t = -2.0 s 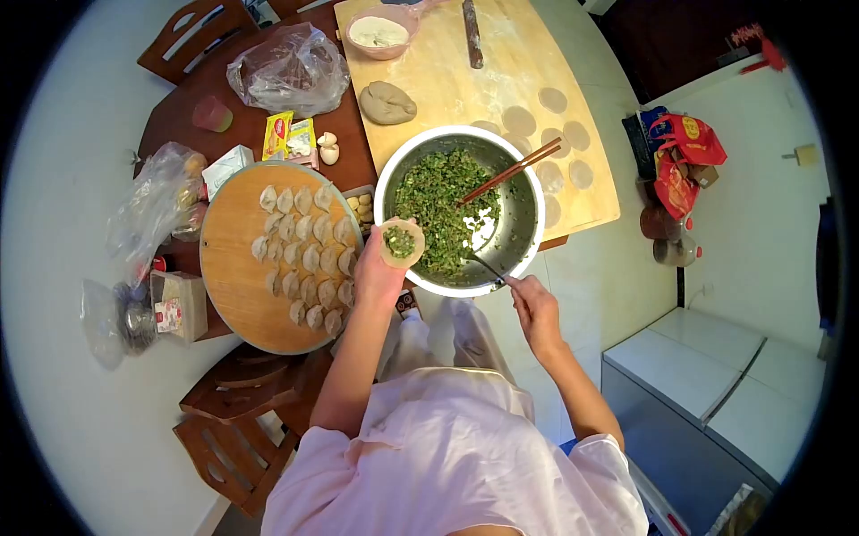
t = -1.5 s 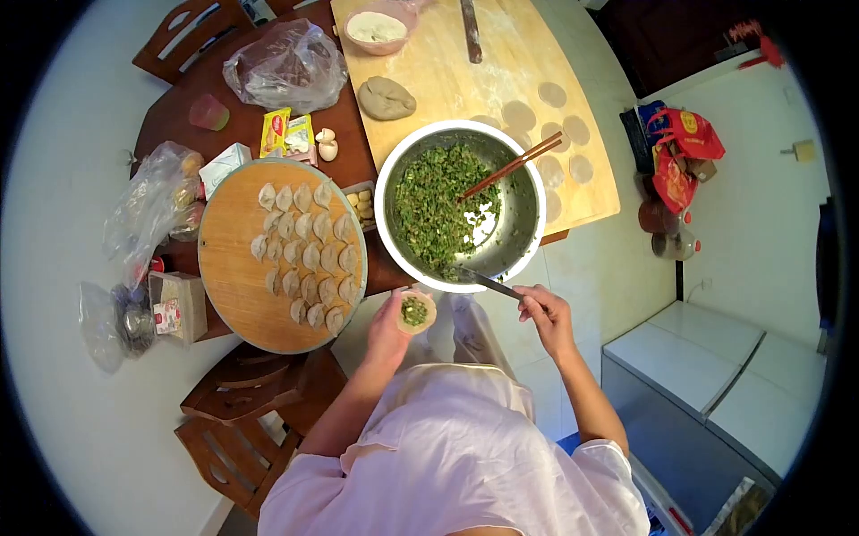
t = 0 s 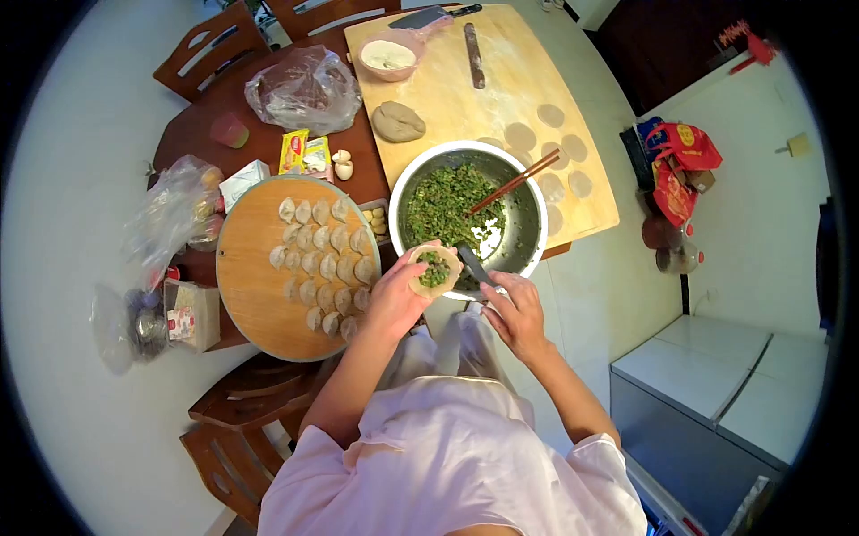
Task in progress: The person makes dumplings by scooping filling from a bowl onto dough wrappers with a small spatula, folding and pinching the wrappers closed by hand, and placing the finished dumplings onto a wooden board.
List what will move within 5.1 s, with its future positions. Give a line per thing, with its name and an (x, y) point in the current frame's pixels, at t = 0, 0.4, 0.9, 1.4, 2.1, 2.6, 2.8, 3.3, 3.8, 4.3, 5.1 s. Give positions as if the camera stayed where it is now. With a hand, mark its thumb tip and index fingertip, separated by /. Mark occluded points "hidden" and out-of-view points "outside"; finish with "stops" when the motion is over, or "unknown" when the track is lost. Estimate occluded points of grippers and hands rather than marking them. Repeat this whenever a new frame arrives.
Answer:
dumpling wrapper: (434, 269) (461, 289) (465, 302) (484, 279) (511, 264) (551, 236) (549, 248) (484, 247) (427, 248) (381, 248) (280, 232)
left hand: (424, 263)/(437, 243) (458, 284)/(473, 266) (482, 313)/(487, 259) (495, 291)/(498, 259) (535, 281)/(547, 218) (582, 228)/(582, 205) (569, 215)/(569, 199) (526, 217)/(542, 208) (454, 268)/(456, 265) (340, 241)/(352, 245) (270, 234)/(264, 229)
right hand: (487, 309)/(486, 288) (476, 307)/(478, 299) (477, 295)/(485, 282) (499, 287)/(507, 248) (564, 235)/(521, 199) (599, 198)/(556, 156) (579, 197)/(546, 157) (539, 202)/(507, 178) (450, 264)/(423, 249) (340, 248)/(333, 233) (448, 243)/(435, 241)

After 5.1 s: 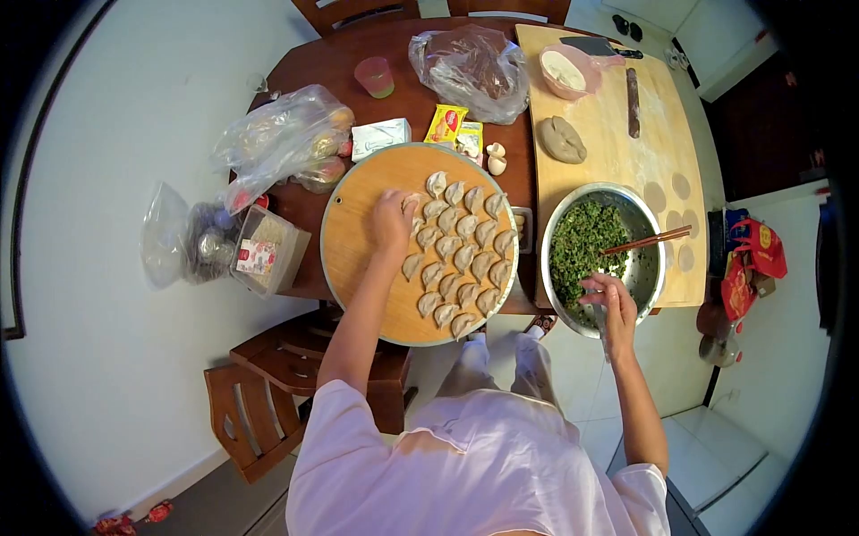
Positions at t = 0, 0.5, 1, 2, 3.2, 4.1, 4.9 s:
dumpling wrapper: (685, 257) (685, 257) (685, 257) (685, 257) (685, 257) (684, 265) (668, 294)
left hand: (414, 203)/(408, 195) (417, 204)/(409, 198) (409, 238)/(395, 229) (413, 215)/(407, 220) (432, 200)/(422, 198) (412, 199)/(409, 192) (668, 290)/(669, 284)
right hand: (612, 284)/(594, 276) (618, 288)/(601, 280) (638, 290)/(621, 283) (645, 295)/(629, 289) (694, 265)/(698, 263) (691, 266)/(691, 268) (687, 295)/(684, 295)

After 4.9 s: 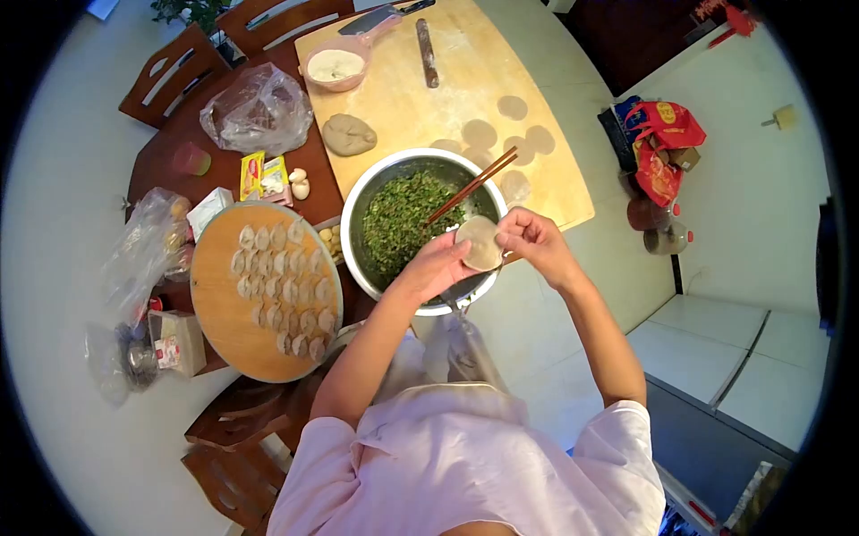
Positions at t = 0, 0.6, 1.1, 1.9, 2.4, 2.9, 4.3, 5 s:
small metal spatula: (454, 307) (441, 283) (436, 288) (428, 299) (450, 268) (446, 277) (439, 294) (414, 338)
dumpling wrapper: (479, 244) (348, 298) (344, 304) (339, 293) (415, 251) (407, 249) (374, 326) (381, 326)
left hand: (469, 242)/(487, 229) (352, 295)/(359, 284) (343, 297)/(347, 283) (320, 285)/(332, 271) (387, 238)/(413, 228) (382, 234)/(410, 228) (355, 316)/(368, 309) (356, 314)/(376, 308)
right hand: (501, 235)/(501, 236) (461, 315)/(451, 290) (459, 314)/(451, 301) (453, 308)/(444, 305) (484, 315)/(474, 295) (486, 323)/(472, 303) (470, 308)/(462, 304) (446, 358)/(435, 345)

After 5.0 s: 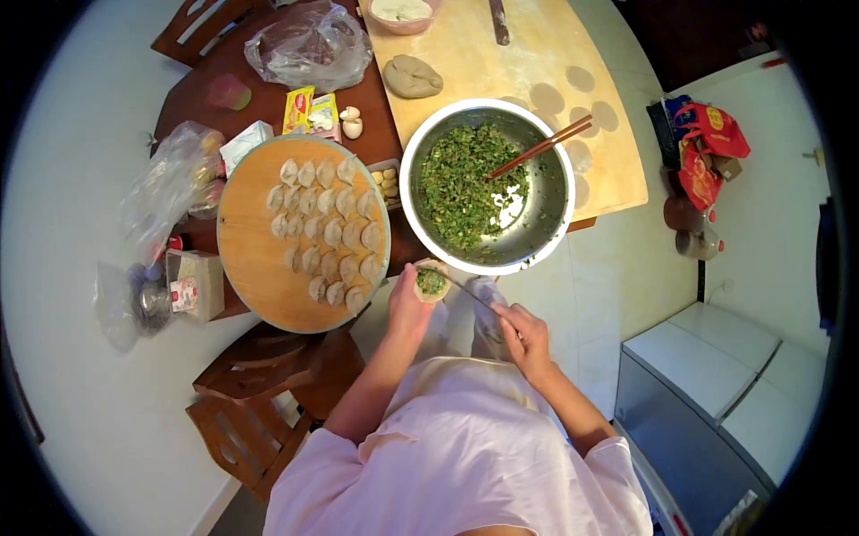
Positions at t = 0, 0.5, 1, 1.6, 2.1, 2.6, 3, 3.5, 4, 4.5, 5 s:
small metal spatula: (472, 296) (493, 244) (485, 243) stops
dumpling wrapper: (429, 281) (414, 243) (453, 284) (465, 305) (478, 328) (490, 321) (550, 326) (526, 315) (542, 324) (564, 363) (587, 398)
left hand: (405, 265)/(426, 261) (386, 230)/(413, 222) (450, 267)/(468, 252) (481, 330)/(497, 287) (499, 345)/(508, 244) (507, 334)/(520, 283) (522, 335)/(543, 290) (528, 326)/(542, 286) (539, 353)/(561, 298) (546, 341)/(556, 335) (594, 417)/(611, 342)
right hand: (503, 322)/(494, 306) (519, 296)/(513, 273) (485, 316)/(480, 306) (475, 327)/(490, 319) (496, 327)/(508, 315) (510, 337)/(517, 317) (530, 385)/(511, 253) (539, 334)/(511, 264) (557, 346)/(532, 272) (598, 367)/(556, 308) (634, 395)/(589, 340)

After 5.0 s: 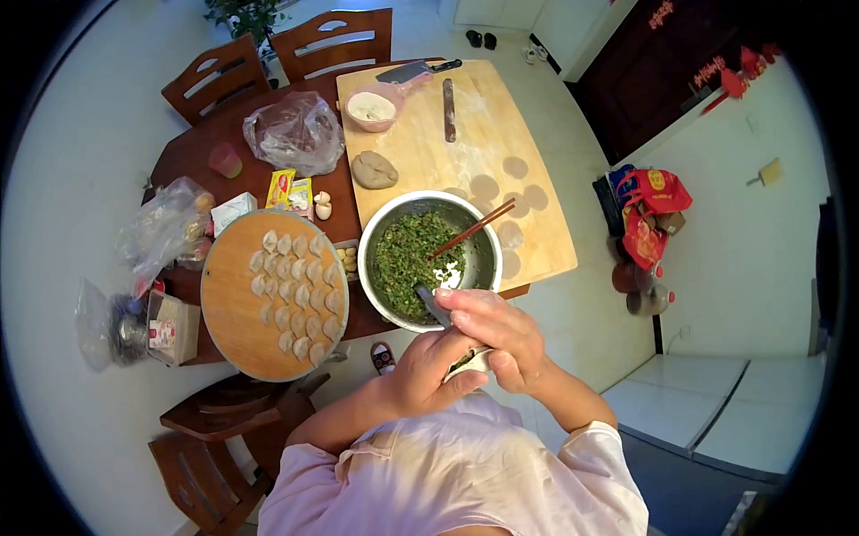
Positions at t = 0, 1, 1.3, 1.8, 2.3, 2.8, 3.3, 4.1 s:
dumpling wrapper: (468, 363) (446, 337) (409, 341) (355, 345) (311, 347) (306, 354) (305, 360) (300, 353)
left hand: (485, 386)/(489, 335) (434, 328)/(454, 322) (401, 326)/(414, 317) (337, 351)/(343, 354) (295, 338)/(313, 341) (286, 369)/(278, 317) (277, 380)/(271, 331) (291, 365)/(286, 352)
right hand: (496, 352)/(452, 313) (446, 328)/(425, 291) (405, 319)/(384, 294) (324, 353)/(318, 335) (279, 365)/(282, 313) (301, 367)/(291, 335) stops

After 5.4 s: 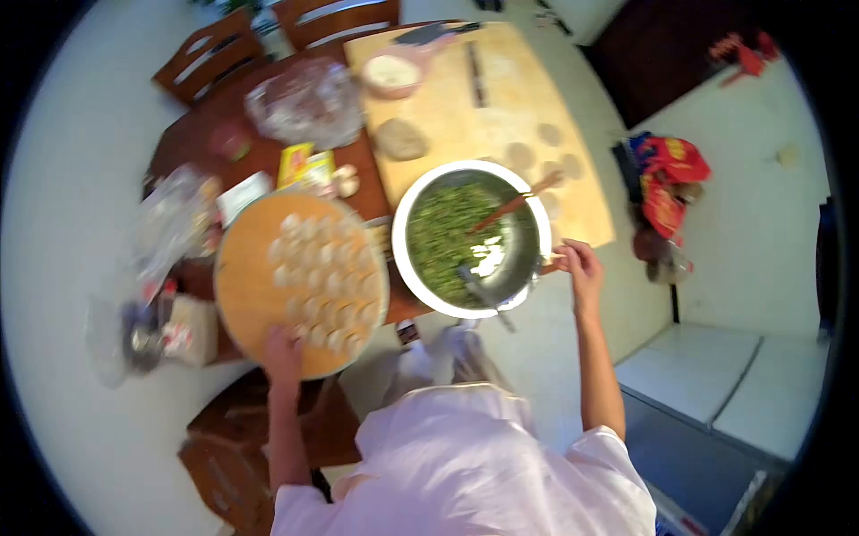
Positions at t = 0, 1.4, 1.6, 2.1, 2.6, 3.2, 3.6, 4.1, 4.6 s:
small metal spatula: (486, 297) (486, 297) (484, 291) (490, 301) (478, 306) (500, 276) (509, 264) (508, 275) (494, 295)
dumpling wrapper: (549, 206) (477, 244) (422, 263) (401, 301) (398, 303) (440, 263) (483, 245) (449, 242) (411, 305)
left hand: (300, 341)/(294, 334) (501, 231)/(501, 220) (437, 255)/(433, 232) (402, 287)/(409, 276) (391, 289)/(400, 277) (426, 247)/(438, 238) (469, 227)/(493, 220) (434, 223)/(457, 216) (397, 287)/(417, 280)
right hand: (567, 249)/(564, 243) (555, 257)/(557, 236) (513, 324)/(512, 299) (506, 306)/(501, 296) (502, 326)/(492, 314) (530, 301)/(520, 290) (546, 309)/(540, 286) (544, 312)/(540, 293) (527, 319)/(519, 304)

